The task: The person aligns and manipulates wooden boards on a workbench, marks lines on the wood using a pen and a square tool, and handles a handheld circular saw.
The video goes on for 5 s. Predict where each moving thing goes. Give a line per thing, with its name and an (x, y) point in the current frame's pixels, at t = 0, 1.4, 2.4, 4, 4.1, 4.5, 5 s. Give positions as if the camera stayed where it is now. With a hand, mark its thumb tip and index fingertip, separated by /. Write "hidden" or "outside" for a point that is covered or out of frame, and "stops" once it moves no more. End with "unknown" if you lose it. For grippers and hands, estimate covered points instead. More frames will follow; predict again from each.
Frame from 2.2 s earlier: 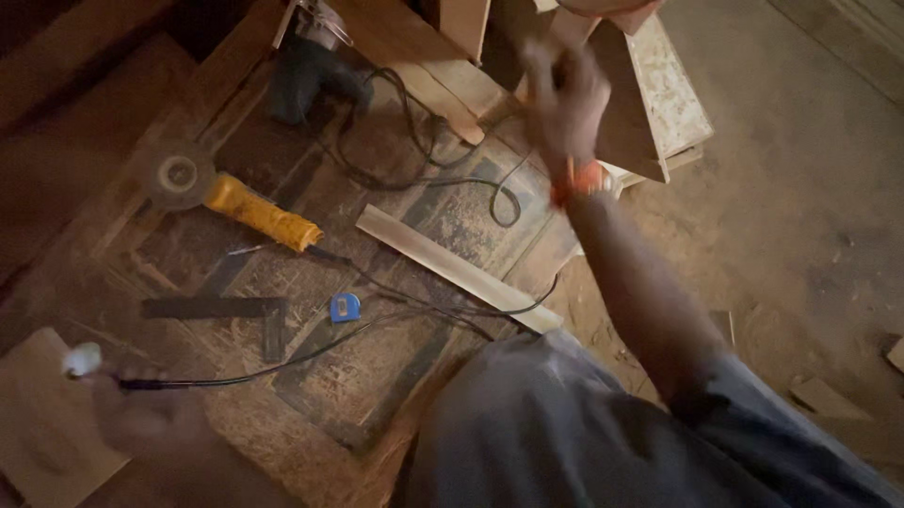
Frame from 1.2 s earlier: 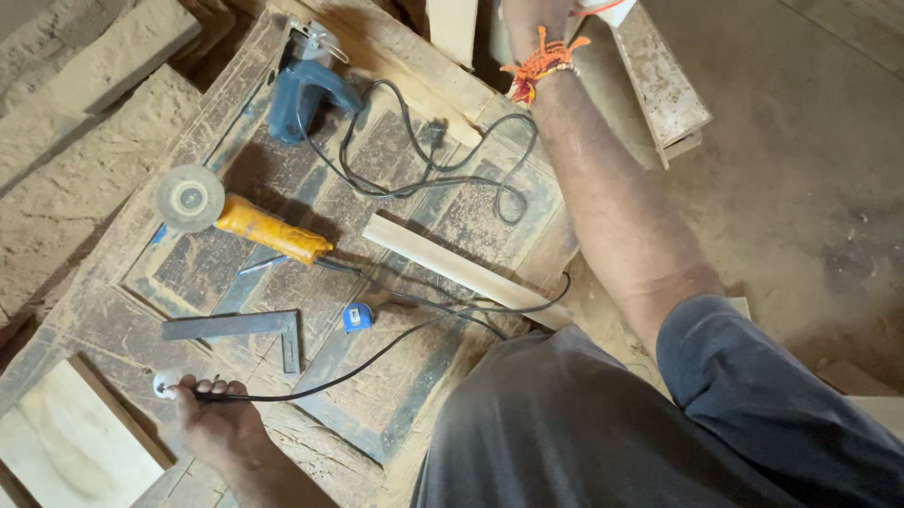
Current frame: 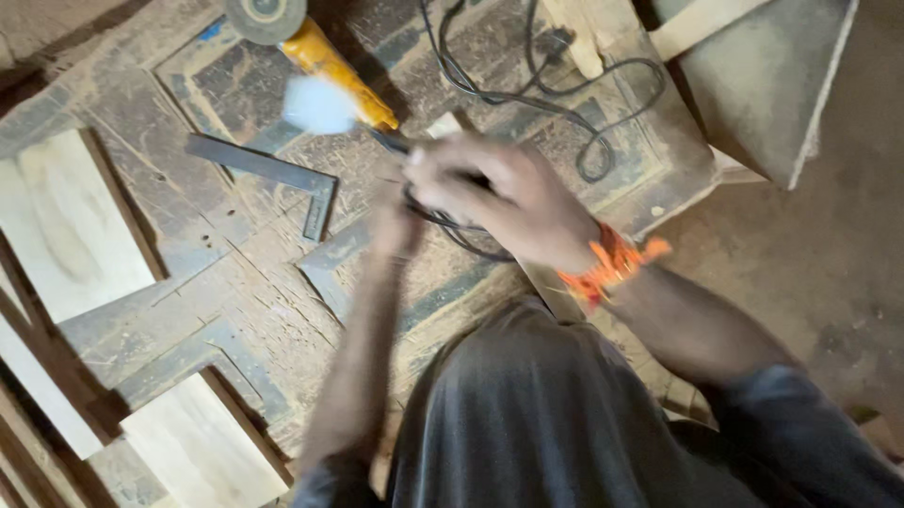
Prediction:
black grinder cord with white plug: (431, 212) hidden (172, 77) (228, 124) stops
black saw cord with black plug: (551, 99) (551, 99) (517, 70) hidden (533, 48) outside outside
narrow wooden strip: (537, 268) (518, 277) (503, 250) stops
right hand: (440, 192)/(428, 185) (604, 313)/(602, 276) (545, 63)/(550, 66) unknown

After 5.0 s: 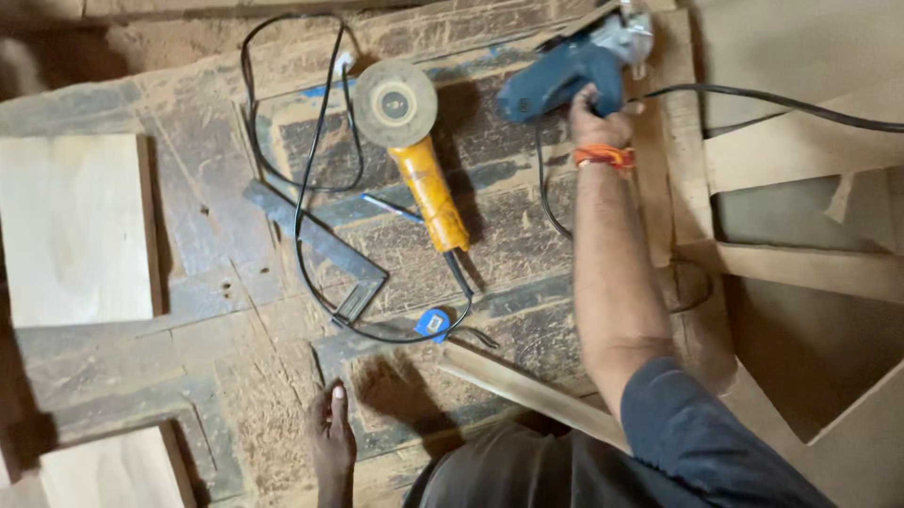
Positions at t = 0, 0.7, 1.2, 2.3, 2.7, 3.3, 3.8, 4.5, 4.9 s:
blue handheld circular saw: (579, 68) (560, 74) (476, 389) outside outside outside outside outside outside
left hand: (339, 390)/(337, 381) (330, 424)/(327, 413) outside outside outside outside outside outside outside
right hand: (652, 93)/(624, 75) (593, 77)/(593, 56) (507, 406)/(494, 384) outside outside outside outside outside outside

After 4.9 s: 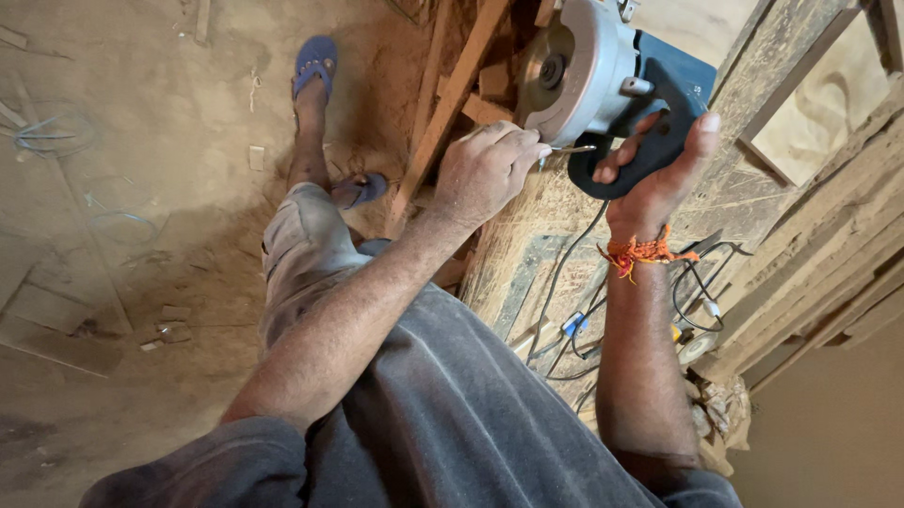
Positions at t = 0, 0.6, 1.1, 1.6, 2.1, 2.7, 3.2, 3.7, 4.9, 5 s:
blue handheld circular saw: (619, 87) (629, 76) (635, 61) (641, 49) (649, 39) (658, 24) outside outside (731, 130) (710, 81)
left hand: (546, 151)/(535, 140) (553, 136)/(543, 125) (559, 122)/(549, 111) (563, 110)/(552, 100) (568, 95)/(560, 86) (578, 77)/(567, 71) (594, 35)/(580, 25) (573, 133)/(556, 148) (617, 187)/(611, 151) (618, 145)/(605, 113)
right hand: (721, 126)/(645, 130) (734, 106)/(656, 113) (745, 91)/(664, 97) (758, 72)/(671, 82) (767, 59)/(678, 68) (780, 40)/(687, 51) outside/(712, 4) outside (787, 150)/(766, 131) (761, 99)/(751, 82)

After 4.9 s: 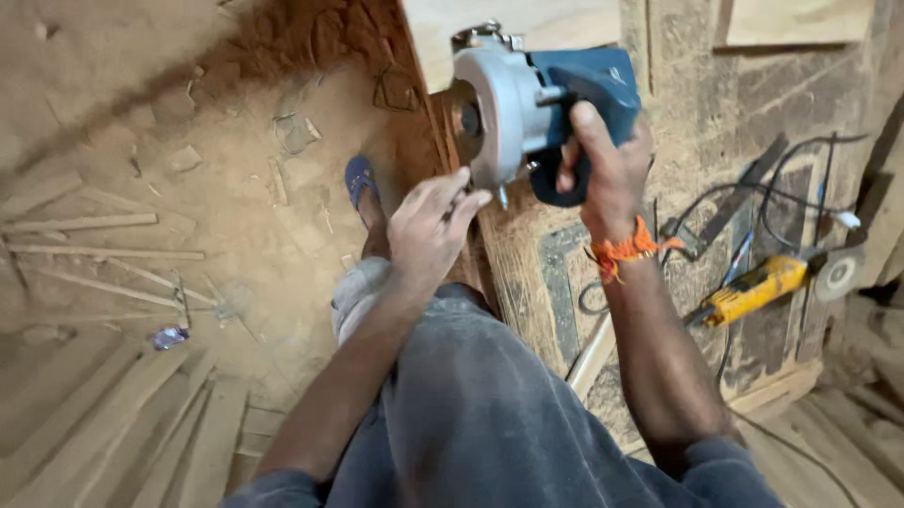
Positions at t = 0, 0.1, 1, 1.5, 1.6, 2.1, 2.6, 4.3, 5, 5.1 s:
blue handheld circular saw: (540, 110) (508, 86) (496, 56) (494, 32) (494, 30) (500, 2) outside (779, 349) (732, 361) (727, 359)
left hand: (484, 195)/(465, 172) (472, 163)/(452, 147) (454, 133)/(444, 127) (453, 107)/(442, 102) (451, 102)/(440, 97) (437, 41)/(433, 36) (356, 276)/(352, 269) unknown
right hand: (583, 103)/(580, 91) (538, 81)/(545, 64) (522, 42)/(519, 71) (520, 7)/(515, 42) (519, 3)/(516, 37) outside outside (798, 399)/(806, 391) (743, 401)/(746, 392) (739, 401)/(742, 393)

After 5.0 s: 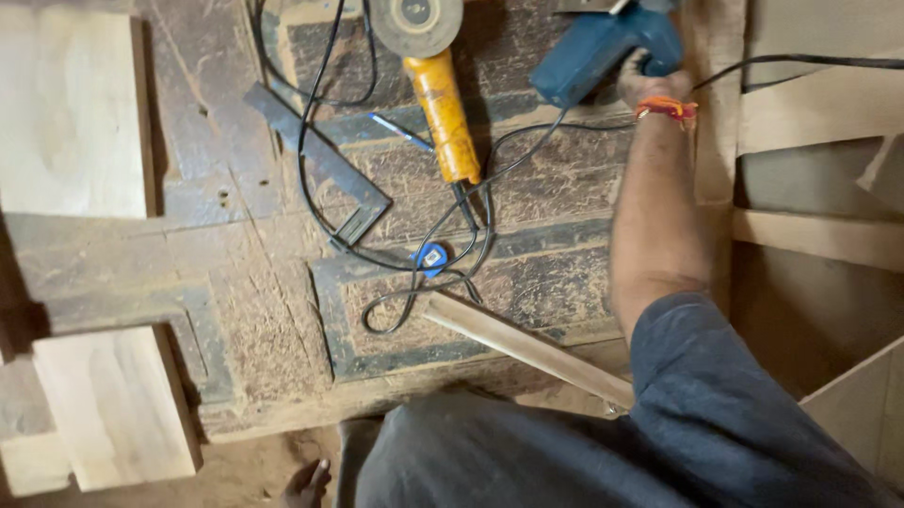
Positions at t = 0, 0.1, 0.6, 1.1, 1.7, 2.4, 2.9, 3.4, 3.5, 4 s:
blue handheld circular saw: (614, 45) (613, 48) (614, 50) (575, 83) stops
smaller pale wooden board: (116, 406) (116, 406) (116, 406) (116, 406) (136, 389) (220, 396) (241, 386) (230, 414) (219, 415) (199, 397)
left hand: (332, 440)/(325, 442) (332, 442)/(325, 443) (323, 463)/(315, 463) (224, 462)/(212, 464) (133, 451)/(133, 447) (246, 490)/(226, 491) (255, 476)/(237, 480) outside outside (122, 496)/(126, 479)
right hand: (676, 50)/(663, 42) (680, 50)/(667, 42) (654, 51)/(644, 50) (546, 146)/(543, 148) (138, 370)/(143, 321) (219, 333)/(220, 328) (261, 343)/(256, 322) (206, 364)/(224, 341) (173, 367)/(204, 342) (162, 342)/(186, 318)

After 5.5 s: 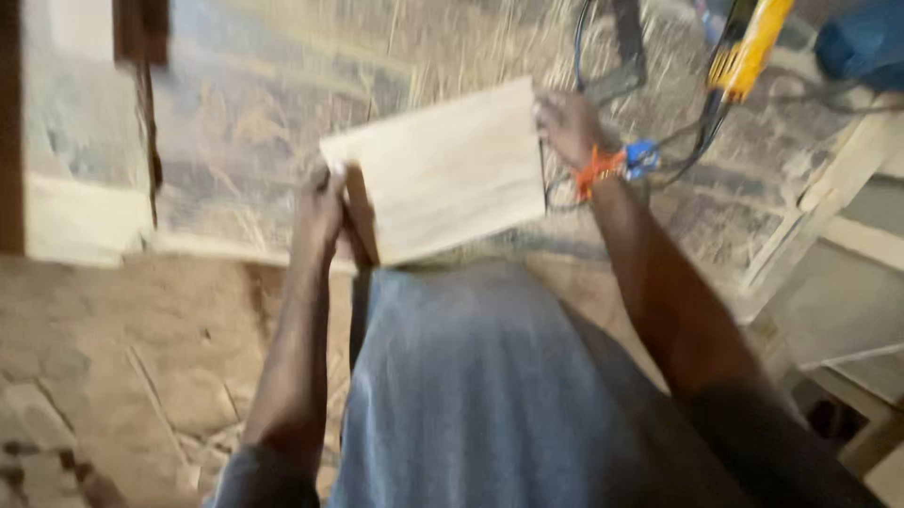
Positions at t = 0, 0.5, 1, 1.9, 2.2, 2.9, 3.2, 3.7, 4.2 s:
smaller pale wooden board: (441, 169) (439, 204) stops
larger wooden board with yellowish grain: outside outside outside (469, 85) (470, 85) (555, 51) (587, 86) (635, 86) (603, 60)
left hand: (342, 171)/(345, 171) outside outside (411, 203)/(416, 196) (412, 205)/(419, 196) (351, 138)/(312, 120) (378, 117)/(383, 89) (408, 159)/(415, 114) (366, 115)/(356, 97)

